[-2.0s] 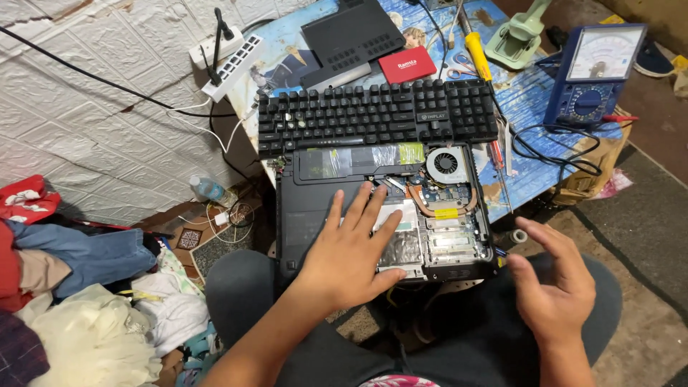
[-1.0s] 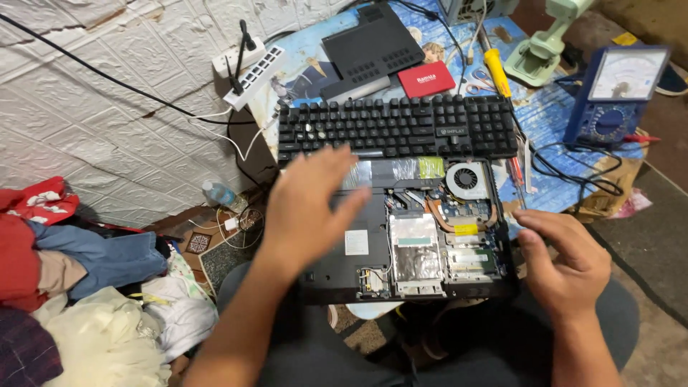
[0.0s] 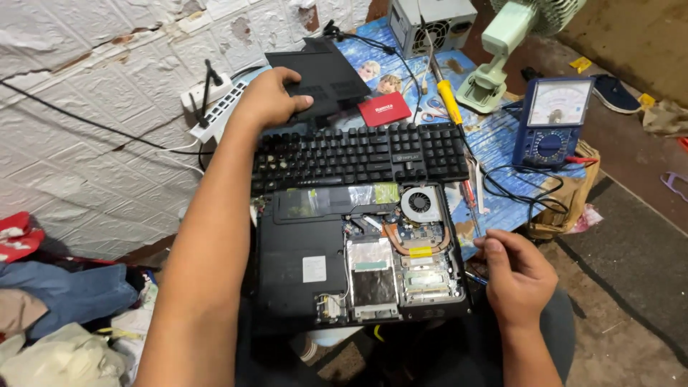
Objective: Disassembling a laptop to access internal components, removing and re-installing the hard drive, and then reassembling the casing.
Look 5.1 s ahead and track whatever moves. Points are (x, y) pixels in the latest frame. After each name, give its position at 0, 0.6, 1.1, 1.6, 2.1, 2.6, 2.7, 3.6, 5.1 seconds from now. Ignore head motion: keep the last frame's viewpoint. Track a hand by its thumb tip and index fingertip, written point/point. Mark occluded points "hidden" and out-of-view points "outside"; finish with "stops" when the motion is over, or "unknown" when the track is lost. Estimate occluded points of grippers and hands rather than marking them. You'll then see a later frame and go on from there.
black vented laptop cover panel: (318, 82) (413, 254) (464, 278) (487, 293) (483, 290) (484, 289) (483, 289) (420, 258) (391, 258)
left hand: (310, 100)/(296, 78) (362, 313)/(373, 268) (335, 334)/(333, 315) (362, 319)/(350, 285) (350, 288)/(348, 283) (345, 296)/(349, 276) (346, 297)/(350, 277) (312, 344)/(305, 309) (327, 328)/(332, 309)
right hand: (493, 242)/(491, 233) (478, 264)/(495, 217) (515, 294)/(529, 254) (542, 312)/(560, 275) (540, 310)/(558, 272) (543, 307)/(558, 272) (542, 307)/(557, 272) (470, 269)/(484, 236) (432, 271)/(443, 244)

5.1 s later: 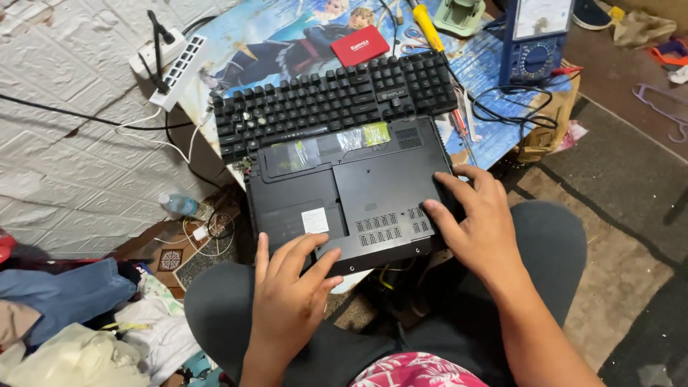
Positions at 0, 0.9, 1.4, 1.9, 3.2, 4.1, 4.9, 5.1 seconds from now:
left hand: (335, 275)/(337, 256) (336, 277)/(343, 260) (331, 274)/(346, 258) (316, 277)/(347, 259) (313, 279)/(350, 260) (360, 271)/(362, 251) (390, 256)/(382, 227) (395, 263)/(386, 228)
right hand: (431, 203)/(437, 176) (462, 214)/(458, 197) (453, 217)/(452, 194) (453, 214)/(453, 195) (449, 200)/(451, 176) (448, 201)/(449, 177) (417, 253)/(394, 235) (417, 256)/(393, 236)

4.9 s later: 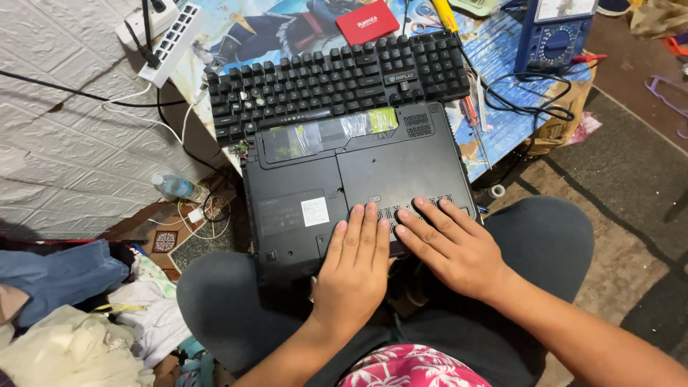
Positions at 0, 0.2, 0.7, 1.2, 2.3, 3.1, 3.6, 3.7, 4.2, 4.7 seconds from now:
left hand: (392, 250)/(385, 219) (397, 258)/(389, 220) (399, 261)/(388, 223) (398, 206)/(359, 151) (399, 151)/(392, 116) (412, 133)/(393, 104) (414, 140)/(394, 105) (414, 140)/(398, 102) (413, 142)/(398, 104) (411, 143)/(410, 117)
right hand: (420, 248)/(397, 228) (421, 251)/(397, 229) (420, 249)/(399, 234) (409, 245)/(398, 227) (410, 258)/(417, 206) (435, 218)/(485, 164) (433, 216)/(451, 173) (441, 201)/(455, 169) (418, 157)/(422, 122) (417, 153)/(430, 115)

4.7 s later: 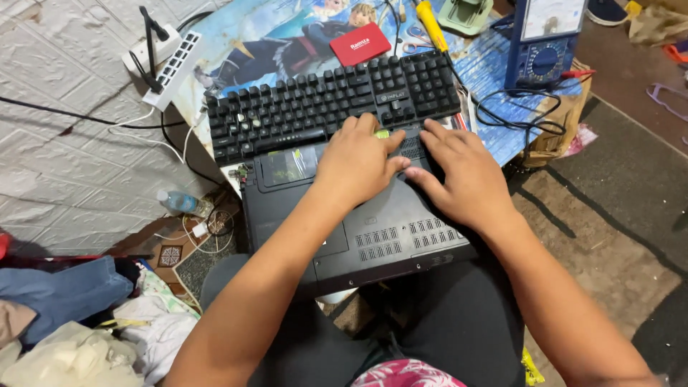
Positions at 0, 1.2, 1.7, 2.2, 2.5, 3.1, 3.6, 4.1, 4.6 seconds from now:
black laptop: (354, 211) (354, 211) (354, 211) (354, 211) (354, 211) (350, 219) (347, 222) stops
left hand: (404, 161)/(402, 135) (345, 307)/(328, 269) (331, 297)/(321, 271) (328, 300)/(323, 273) (330, 298)/(323, 273) (327, 295)/(333, 269) (327, 292)/(336, 273) (328, 290)/(334, 277) (328, 296)/(339, 292)
right hand: (409, 171)/(421, 133) (393, 284)/(385, 250) (350, 292)/(335, 270) (361, 280)/(346, 252) (372, 270)/(351, 249) (373, 282)/(350, 262) (358, 282)/(344, 264) (363, 276)/(341, 247) (369, 297)/(356, 279)

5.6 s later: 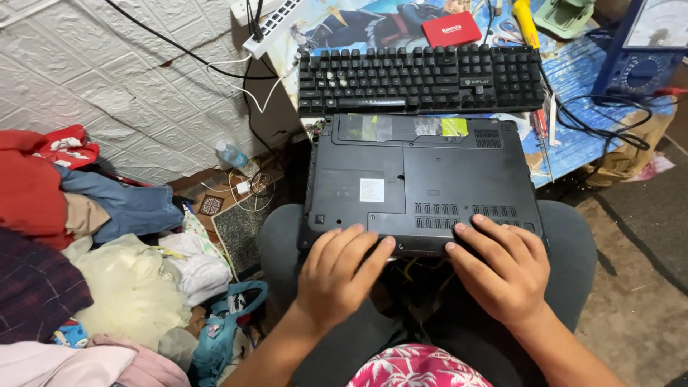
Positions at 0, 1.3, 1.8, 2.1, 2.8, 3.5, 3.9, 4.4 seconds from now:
black laptop: (421, 184) (421, 184) (415, 184) (415, 184) (416, 191) (405, 195) (411, 196) (412, 195)
black vented laptop cover panel: (468, 184) (466, 183) (462, 184) (460, 184) (460, 189) (447, 195) (454, 196) (455, 195)
red SSD: (450, 30) (450, 30) (450, 30) (450, 30) (450, 30) (436, 21) (591, 46) (581, 135)
left hand: (378, 250)/(390, 242) (375, 235)/(410, 254) (382, 230)/(400, 228) (378, 233)/(398, 231) (375, 237)/(402, 253) (372, 242)/(413, 284) (375, 247)/(413, 281) (362, 233)/(362, 249)
right hand: (452, 250)/(449, 246) (453, 238)/(442, 229) (421, 275)/(432, 229) (395, 234)/(407, 177) (450, 158)/(453, 133) (408, 42)/(451, 8) (605, 36)/(624, 22) (594, 140)/(606, 150)

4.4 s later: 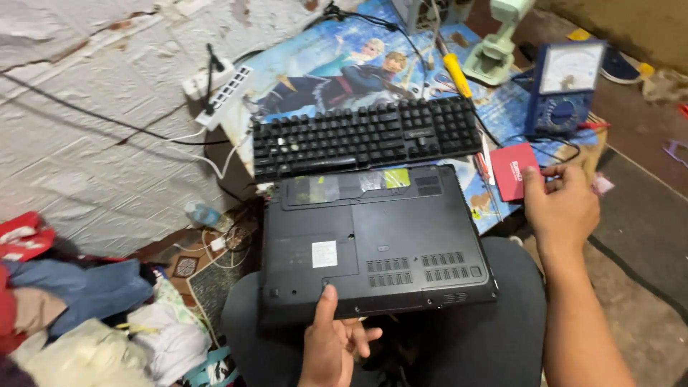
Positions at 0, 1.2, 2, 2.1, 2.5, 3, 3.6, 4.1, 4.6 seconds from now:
black laptop: (374, 243) (371, 243) (370, 244) (370, 244) (384, 250) (384, 241) (342, 181) (423, 160) (430, 182)
black vented laptop cover panel: (414, 239) (413, 238) (411, 241) (411, 241) (423, 239) (427, 224) hidden hidden hidden
left hand: (326, 291)/(333, 302) (328, 291)/(369, 291) (326, 295)/(376, 321) (326, 295)/(376, 326) (351, 306)/(372, 301) (347, 305)/(394, 316) (369, 238)/(362, 224) (349, 240)/(351, 212) (322, 169)/(334, 142)
right hand: (532, 172)/(545, 179) (415, 357)/(416, 337) (477, 192)/(477, 182) (476, 191)/(477, 182) (406, 325)/(395, 285) (420, 267)/(387, 237) (368, 188)/(356, 138) (455, 176)/(448, 148) (518, 135)/(489, 157)

